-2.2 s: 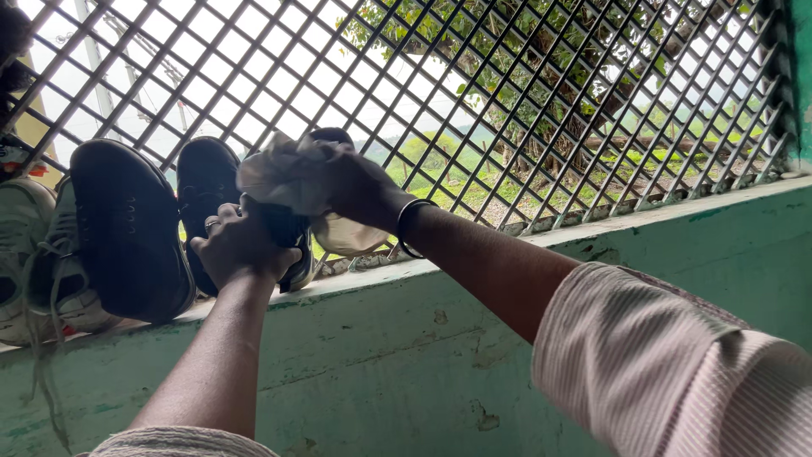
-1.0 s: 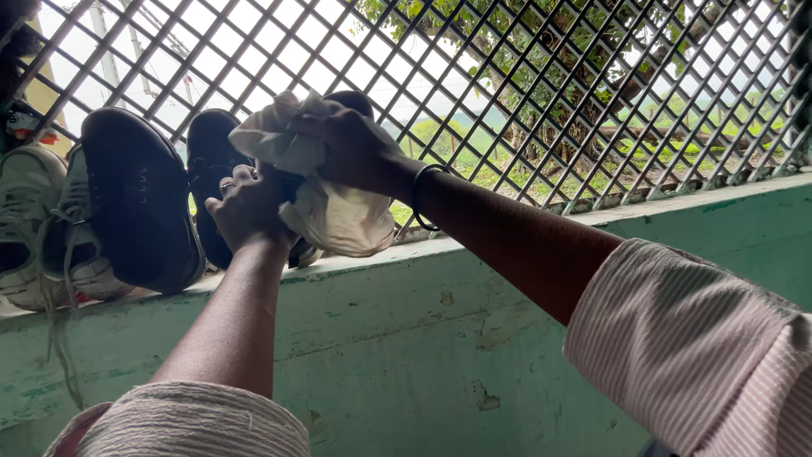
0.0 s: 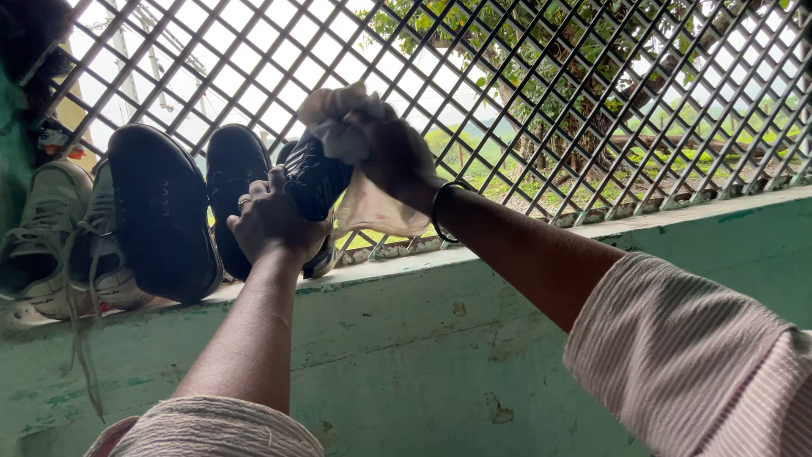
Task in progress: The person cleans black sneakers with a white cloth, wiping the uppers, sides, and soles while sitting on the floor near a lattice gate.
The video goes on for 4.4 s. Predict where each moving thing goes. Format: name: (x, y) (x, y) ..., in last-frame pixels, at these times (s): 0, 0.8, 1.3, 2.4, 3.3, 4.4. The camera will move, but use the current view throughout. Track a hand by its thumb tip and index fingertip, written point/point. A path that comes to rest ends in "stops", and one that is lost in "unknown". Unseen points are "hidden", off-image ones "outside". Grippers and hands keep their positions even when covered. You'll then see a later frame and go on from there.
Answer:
black lace-up sneaker: (317, 175) (335, 127) (315, 173) (346, 139) (364, 204) (275, 173)
white cloth: (351, 146) (317, 187) (365, 93) (283, 170) (302, 176) (313, 177)
left hand: (328, 228)/(279, 174) (312, 229)/(268, 183) (329, 230)/(274, 181) (309, 209)/(272, 195) (314, 223)/(294, 204) (305, 192)/(274, 192)
right hand: (344, 148)/(340, 109) (319, 184)/(298, 141) (362, 119)/(388, 62) (274, 181)/(274, 131) (300, 187)/(284, 143) (303, 193)/(303, 127)

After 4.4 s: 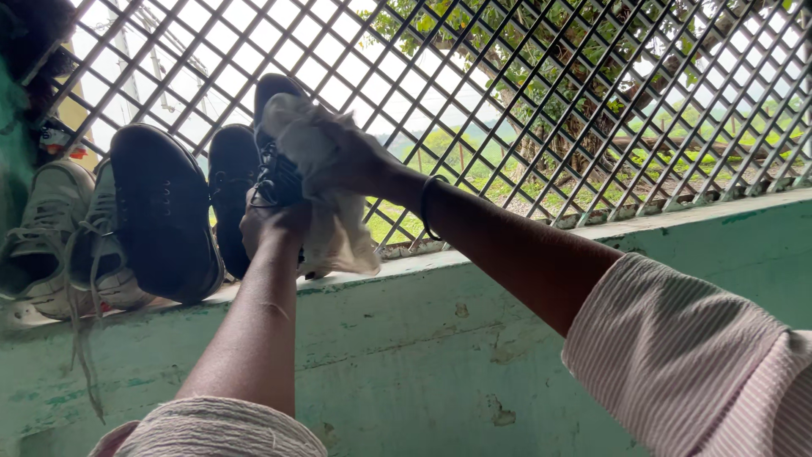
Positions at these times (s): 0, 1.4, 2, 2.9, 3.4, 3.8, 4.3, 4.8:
black lace-up sneaker: (279, 168) (304, 188) (298, 180) (315, 191) (351, 145) (337, 204) (322, 224) (332, 221)
white cloth: (317, 171) (318, 139) (319, 147) (349, 159) (306, 199) (363, 183) (328, 191) (346, 189)
left hand: (310, 187)/(278, 188) (333, 198)/(303, 189) (323, 197)/(297, 177) (333, 213)/(290, 179) (327, 219)/(291, 191) (331, 226)/(327, 181) (322, 210)/(327, 177) (311, 237)/(327, 197)
right hand: (308, 187)/(307, 121) (299, 159)/(313, 90) (314, 135)/(320, 95) (330, 147)/(333, 100) (288, 197)/(273, 166) (348, 165)/(350, 142) (309, 194)/(299, 156) (325, 189)/(321, 149)

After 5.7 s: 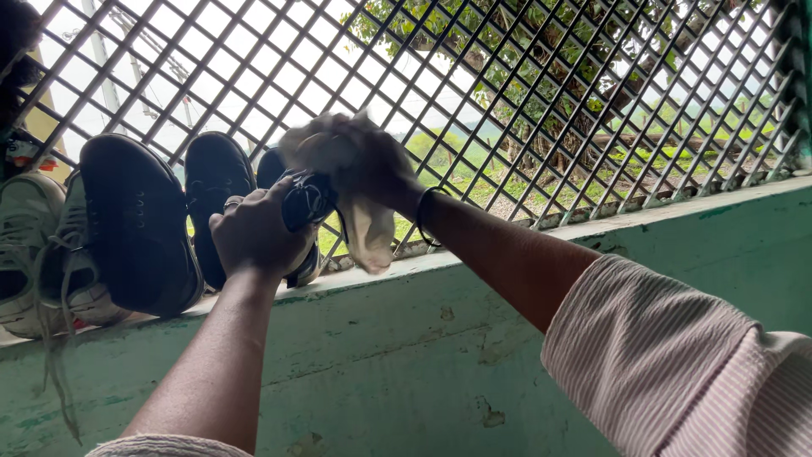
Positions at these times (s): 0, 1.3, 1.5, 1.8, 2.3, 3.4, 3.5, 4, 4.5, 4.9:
black lace-up sneaker: (311, 201) (309, 186) (305, 190) (293, 213) (310, 212) (301, 190) (298, 189) (298, 192) (295, 222) (288, 181)
white cloth: (340, 165) (348, 124) (340, 149) (315, 181) (334, 177) (344, 148) (343, 152) (339, 156) (322, 190) (342, 163)
left hand: (311, 228)/(289, 181) (315, 210)/(300, 197) (317, 217)/(301, 200) (305, 216)/(287, 204) (322, 229)/(304, 209) (308, 218)/(291, 204) (306, 217)/(290, 203) (306, 214)/(291, 201) (302, 209)/(280, 197) (303, 202)/(290, 194)
right hand: (337, 166)/(342, 115) (333, 129)/(346, 83) (334, 153)/(320, 107) (294, 191)/(275, 156) (315, 183)/(307, 145) (336, 156)/(337, 103) (345, 153)/(342, 109) (325, 157)/(326, 111) (322, 206)/(296, 170) (337, 165)/(339, 120)

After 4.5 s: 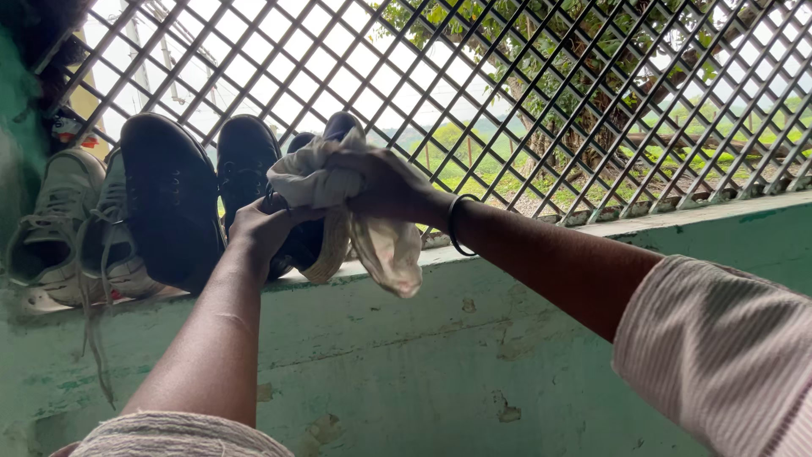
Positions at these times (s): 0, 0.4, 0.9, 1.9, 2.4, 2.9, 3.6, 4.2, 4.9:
black lace-up sneaker: (315, 222) (309, 181) (302, 203) (340, 222) (334, 227) (334, 224) (333, 220) (332, 213) (328, 214)
white cloth: (343, 190) (363, 163) (344, 176) (376, 190) (325, 183) (351, 193) (374, 199) (400, 185) (393, 189)
left hand: (322, 209)/(300, 196) (323, 202)/(310, 194) (321, 217)/(292, 205) (319, 227)/(336, 208) (316, 224)/(328, 214) (313, 232)/(332, 214) (296, 224)/(325, 205) (290, 221)/(320, 200) (287, 228)/(318, 202)
right hand: (342, 207)/(317, 170) (358, 166)/(360, 120) (327, 181)/(329, 137) (344, 187)/(349, 168) (317, 188)/(296, 151) (342, 199)/(328, 165) (363, 196)/(350, 168) (393, 190)/(394, 163) (394, 185)/(394, 158)

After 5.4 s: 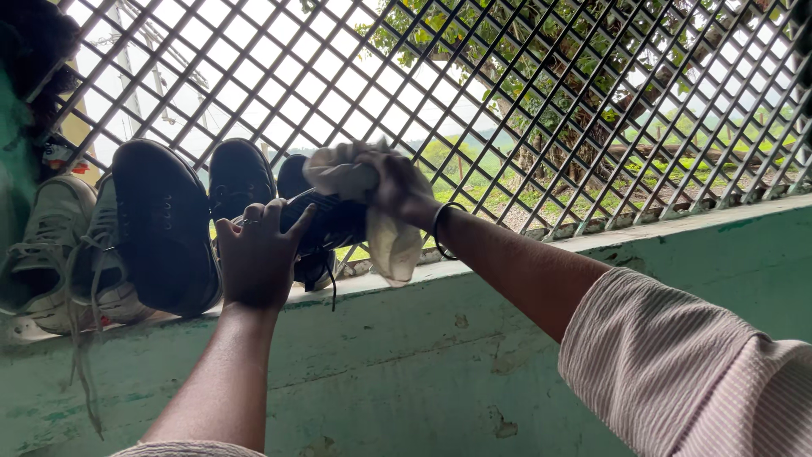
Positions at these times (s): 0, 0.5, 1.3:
white cloth: (365, 193) (330, 205) (342, 186)
left hand: (285, 231)/(310, 203) (288, 233)/(297, 216) (287, 243)/(294, 198)
right hand: (352, 192)/(351, 155) (317, 187)/(309, 170) (330, 186)/(323, 153)

